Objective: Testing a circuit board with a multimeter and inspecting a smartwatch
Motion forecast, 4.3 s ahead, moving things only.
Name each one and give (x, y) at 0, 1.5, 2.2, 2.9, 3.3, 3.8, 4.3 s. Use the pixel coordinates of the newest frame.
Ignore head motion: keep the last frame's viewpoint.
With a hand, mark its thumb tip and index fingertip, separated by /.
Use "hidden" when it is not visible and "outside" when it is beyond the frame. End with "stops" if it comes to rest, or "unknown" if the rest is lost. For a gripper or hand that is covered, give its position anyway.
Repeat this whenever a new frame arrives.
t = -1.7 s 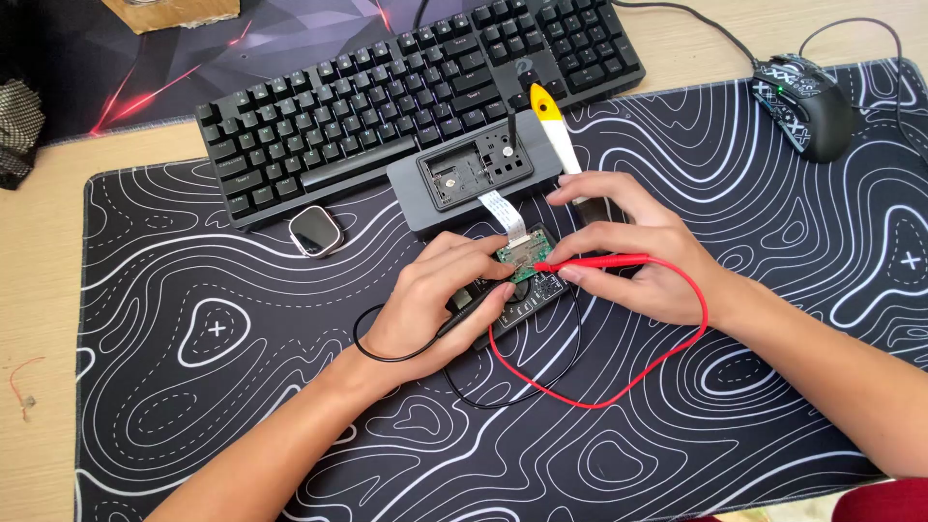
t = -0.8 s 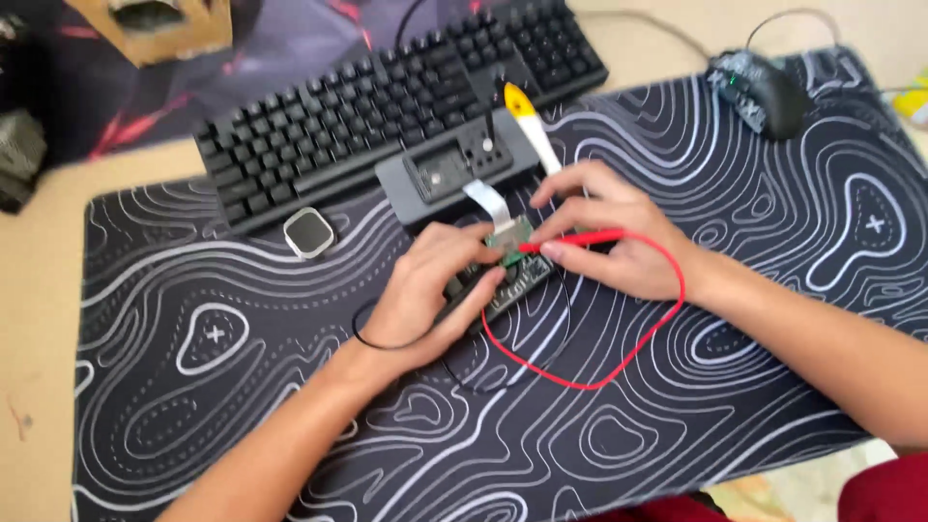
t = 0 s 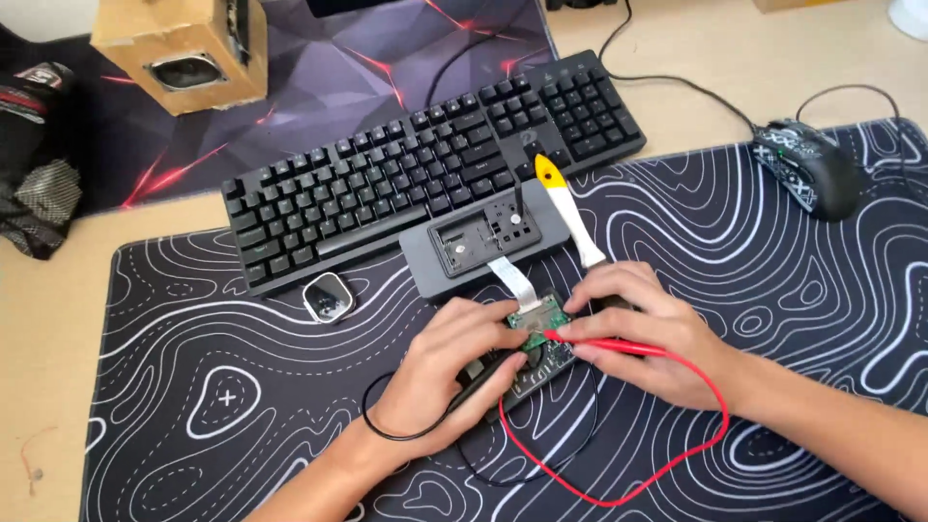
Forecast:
red multimeter probe: (605, 344) (604, 341) (608, 333) (610, 323) stops
right hand: (578, 353)/(560, 333) (579, 348)/(561, 330) (577, 334)/(571, 325) (572, 327)/(571, 317) stops

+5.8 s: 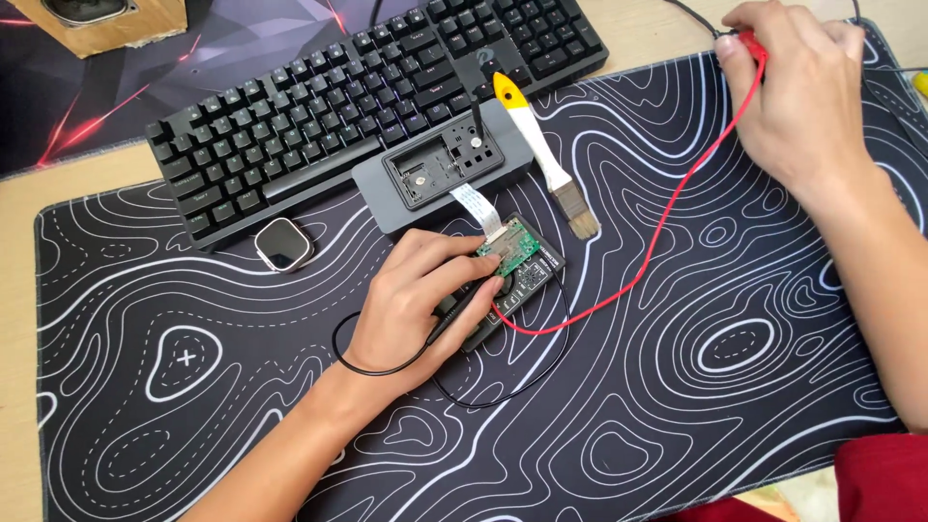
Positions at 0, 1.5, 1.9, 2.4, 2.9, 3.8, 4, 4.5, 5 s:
red multimeter probe: (750, 43) (570, 232) (567, 241) stops
right hand: (722, 40)/(729, 24) (552, 242)/(529, 240) (544, 250)/(531, 247) (542, 243)/(529, 245) stops

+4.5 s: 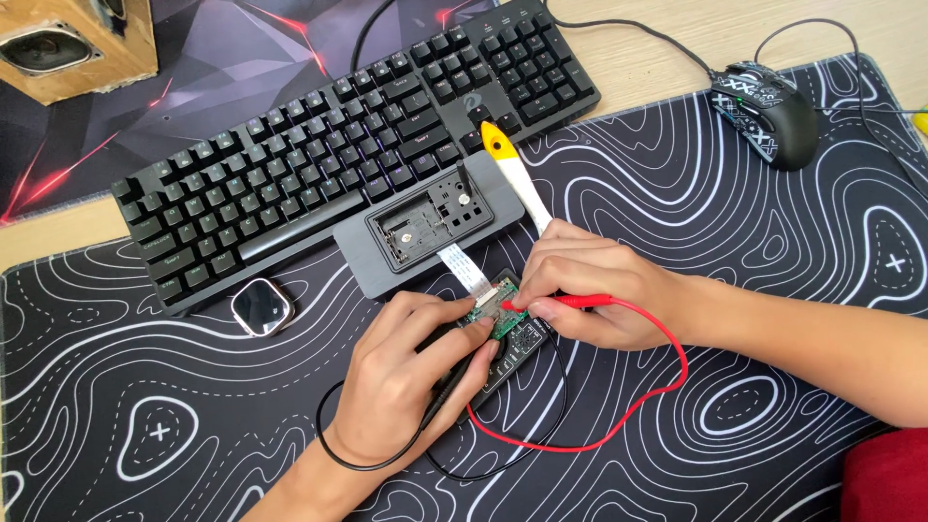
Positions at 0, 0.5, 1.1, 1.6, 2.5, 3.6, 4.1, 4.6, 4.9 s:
red multimeter probe: (558, 302) (559, 303) (569, 326) (580, 351) (573, 307) stops
right hand: (533, 307)/(521, 306) (532, 309)/(521, 308) outside (549, 364)/(565, 373) (540, 310)/(537, 308) stops

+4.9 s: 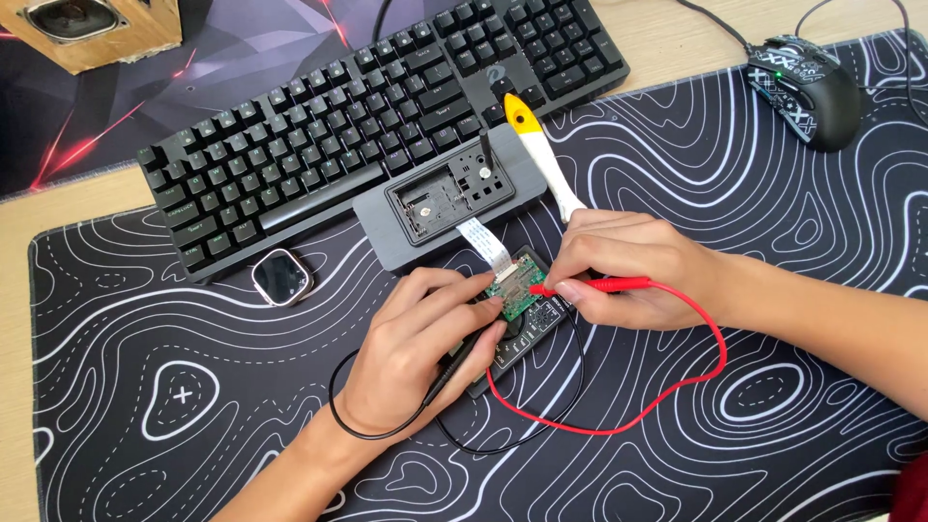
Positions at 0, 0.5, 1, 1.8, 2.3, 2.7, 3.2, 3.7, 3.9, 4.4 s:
black multimeter probe: (451, 368) (458, 366) (453, 366) (449, 371) (456, 373) (455, 371) (463, 362) (468, 362) (466, 370) (465, 370)
left hand: (501, 330)/(496, 310) (506, 330)/(500, 312) (503, 328)/(499, 312) (497, 329)/(489, 320) (514, 346)/(503, 309) (521, 364)/(511, 310) (515, 322)/(515, 298) stops

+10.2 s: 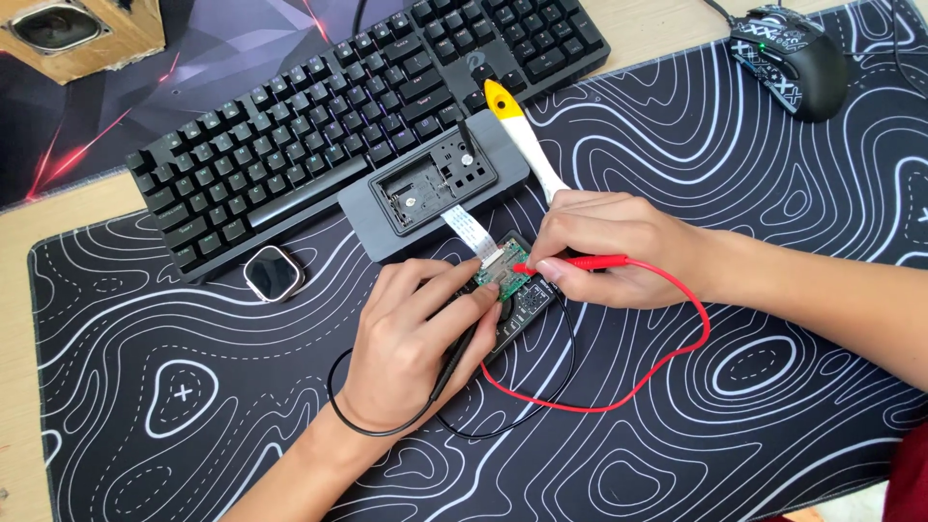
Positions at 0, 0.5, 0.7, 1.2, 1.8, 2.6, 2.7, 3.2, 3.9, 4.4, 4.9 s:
red multimeter probe: (573, 264) (576, 262) (573, 264) (574, 263) (574, 263) (572, 263) (574, 262) (574, 263) (576, 274) (578, 298) (584, 273)
right hand: (539, 267)/(538, 269) (542, 267)/(542, 270) (542, 266)/(542, 270) (541, 267)/(541, 271) (542, 267)/(541, 269) (542, 267)/(540, 269) (541, 266)/(541, 270) (541, 265)/(542, 272) (543, 275)/(546, 282) (545, 297)/(547, 305) (554, 272)/(552, 281)

